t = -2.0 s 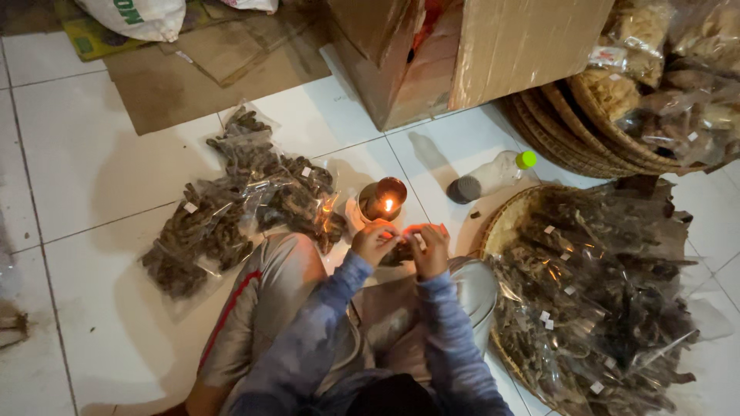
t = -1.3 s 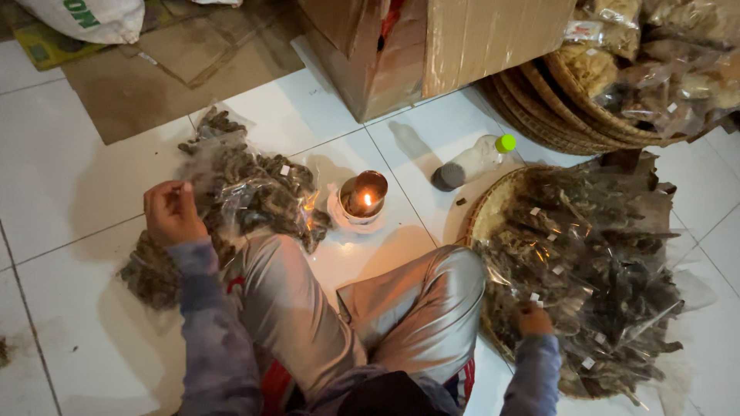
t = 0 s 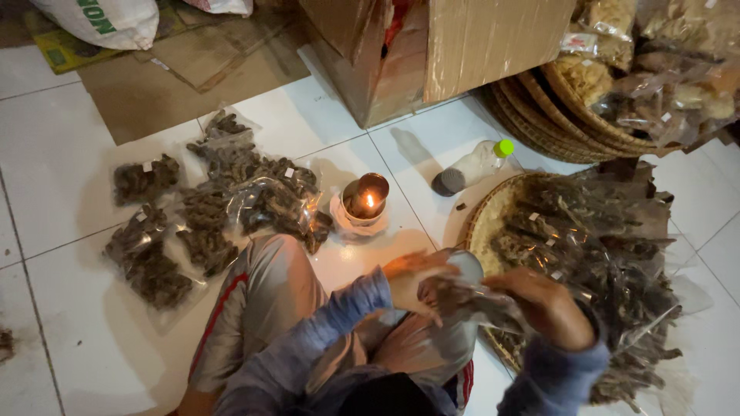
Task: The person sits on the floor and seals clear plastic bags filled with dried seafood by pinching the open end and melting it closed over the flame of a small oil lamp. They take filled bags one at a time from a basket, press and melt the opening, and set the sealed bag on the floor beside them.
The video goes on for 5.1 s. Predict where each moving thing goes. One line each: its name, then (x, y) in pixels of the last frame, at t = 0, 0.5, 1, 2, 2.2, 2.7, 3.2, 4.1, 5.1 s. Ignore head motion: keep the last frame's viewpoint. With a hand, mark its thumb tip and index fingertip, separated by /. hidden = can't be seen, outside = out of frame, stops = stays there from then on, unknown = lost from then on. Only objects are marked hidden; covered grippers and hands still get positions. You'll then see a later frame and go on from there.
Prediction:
clear plastic bag of dried seafood: (465, 300) (402, 263) (400, 274) (409, 278) (411, 277) (411, 285) (409, 282) (396, 278) (380, 269)
left hand: (435, 325)/(455, 270) (401, 280)/(395, 252) (404, 287)/(410, 251) (413, 268)/(409, 256) (413, 265)/(407, 251) (412, 260)/(412, 245) (409, 258)/(411, 254) (381, 240)/(385, 234) (376, 227)/(376, 225)
right hand: (508, 299)/(492, 280) (459, 236)/(452, 211) (426, 238)/(427, 230) (434, 259)/(428, 240) (435, 256)/(429, 238) (428, 254)/(430, 250) (431, 250)/(423, 247) (424, 242)/(418, 241) (385, 226)/(382, 226)

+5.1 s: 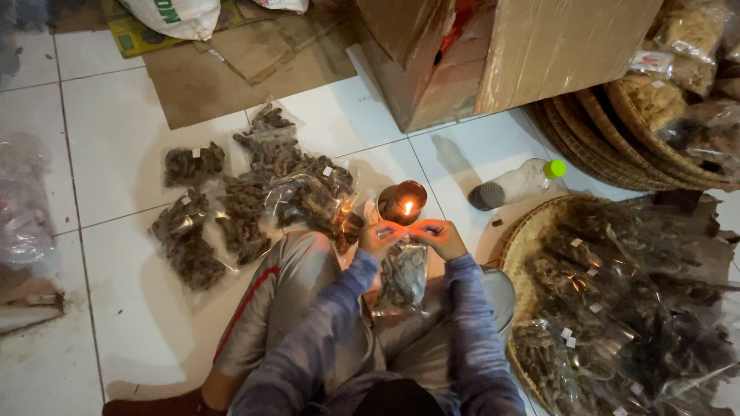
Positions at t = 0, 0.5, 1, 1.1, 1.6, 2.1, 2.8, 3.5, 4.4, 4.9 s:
clear plastic bag of dried seafood: (404, 275) (396, 264) (394, 266) (395, 267) (391, 264) (391, 261) (389, 258) (384, 258) (394, 262) (400, 260)
left hand: (404, 232)/(405, 230) (403, 221)/(401, 220) (402, 222)/(399, 221) (401, 222)/(398, 222) (399, 221)/(398, 220) (400, 218)/(400, 216) (394, 220)/(396, 220) (388, 221)/(390, 222) (401, 225)/(402, 223) (403, 222)/(402, 219)
right hand: (414, 233)/(411, 232) (410, 223)/(410, 225) (411, 224)/(411, 226) (411, 223)/(411, 224) (412, 219)/(414, 220) (415, 216)/(416, 216) (416, 212)/(413, 215) (412, 215)/(408, 215) (430, 231)/(429, 230) (422, 219)/(418, 220)

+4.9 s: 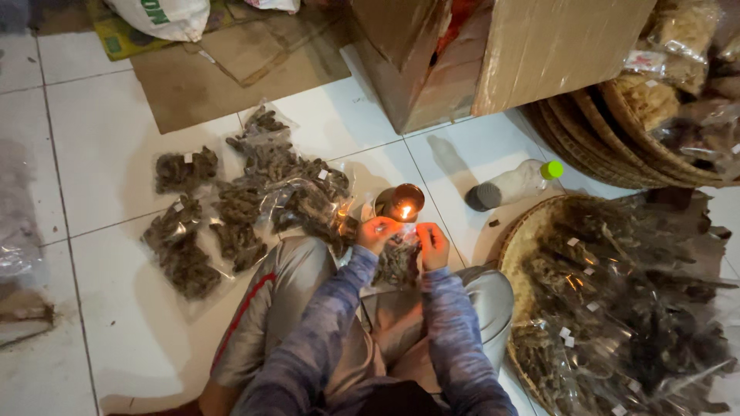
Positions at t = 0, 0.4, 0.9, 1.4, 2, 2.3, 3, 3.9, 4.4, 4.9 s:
clear plastic bag of dried seafood: (397, 261) (397, 256) (400, 255) (403, 255) (405, 254) (407, 255) stops
right hand: (418, 220)/(415, 221) (418, 222)/(415, 221) (423, 226)/(420, 226) (428, 227)/(424, 226) (432, 227)/(428, 227) (435, 229)/(431, 229) (440, 231)/(437, 231) (447, 233)/(443, 234) stops

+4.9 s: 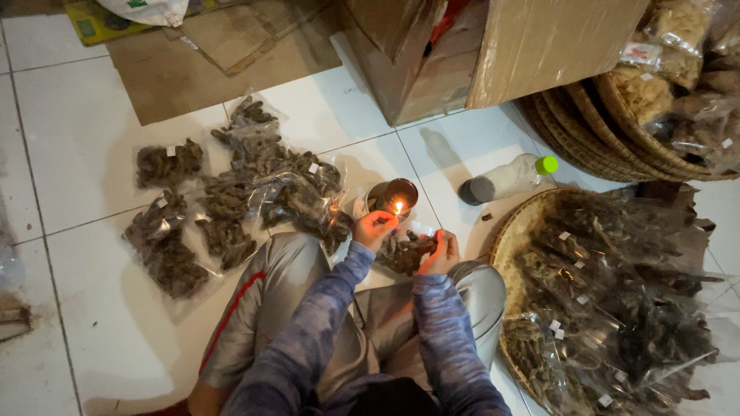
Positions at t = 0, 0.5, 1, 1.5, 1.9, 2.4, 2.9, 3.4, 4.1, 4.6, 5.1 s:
clear plastic bag of dried seafood: (405, 251) (406, 255) (392, 256) (218, 211) (217, 224) stops
clear plastic bag of dried seafood: (532, 348) (532, 348) (541, 355) (547, 360) (564, 342) (473, 313) (446, 294) (438, 268) (444, 279) (445, 289) (436, 296)
left hand: (396, 220)/(395, 218) (409, 238)/(409, 233) (373, 239)/(371, 234) (227, 201)/(217, 203) (364, 244)/(360, 229) (450, 327)/(463, 285) (429, 304)/(436, 272) (419, 281)/(422, 248) (423, 286)/(427, 256) (426, 302)/(434, 269) (440, 304)/(438, 273)
right hand: (444, 228)/(440, 230) (414, 235)/(417, 232) (516, 287)/(519, 283) (533, 359)/(544, 367) (573, 339)/(582, 345) (503, 284)/(501, 277) (654, 305)/(641, 287) (513, 277)/(519, 250) (486, 280)/(491, 268) (480, 284)/(473, 274) (452, 280)/(450, 270)

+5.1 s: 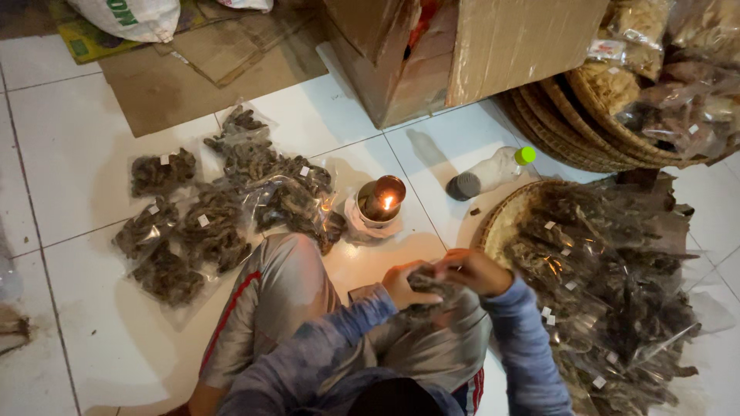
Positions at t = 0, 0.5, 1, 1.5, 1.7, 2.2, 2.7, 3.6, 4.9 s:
clear plastic bag of dried seafood: (430, 289) (418, 284) (426, 274) (424, 278) (420, 281) (420, 277) (398, 272) (383, 263) (380, 260)
left hand: (435, 300)/(432, 270) (419, 262)/(414, 250) (404, 243)/(409, 242) (404, 253)/(409, 247) (412, 255)/(406, 236) (415, 250)/(414, 243) (393, 230)/(392, 226) (382, 220)/(377, 219) (380, 221)/(376, 218)
right hand: (446, 275)/(443, 266) (436, 251)/(429, 243) (458, 242)/(445, 245) (464, 251)/(453, 249) (456, 256)/(446, 252) (443, 252)/(436, 245) (404, 230)/(402, 228) (393, 220)/(394, 220) (393, 215)/(396, 217)

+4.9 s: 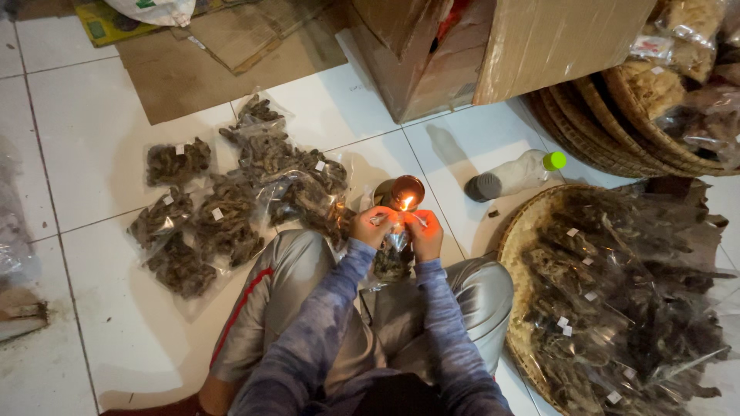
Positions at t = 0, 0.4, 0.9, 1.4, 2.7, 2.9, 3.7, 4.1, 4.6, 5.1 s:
clear plastic bag of dried seafood: (392, 257) (391, 250) (393, 249) (390, 248) (383, 243) (382, 243) (391, 252) (397, 249) (404, 241) (407, 240)
left hand: (393, 216)/(390, 213) (398, 216)/(394, 213) (398, 215)/(395, 213) (389, 213)/(392, 213) (374, 208)/(379, 210) (373, 208)/(377, 211) (394, 218)/(397, 220) (392, 210)/(396, 212) (405, 212)/(403, 209) (404, 210)/(401, 208)
right hand: (407, 212)/(410, 214) (409, 211)/(412, 212) (412, 210)/(412, 210) (412, 208)/(410, 209) (408, 206)/(403, 206) (407, 205)/(402, 205) (402, 229)/(407, 223) (430, 220)/(431, 214) (431, 209)/(429, 209) (435, 210)/(433, 210)

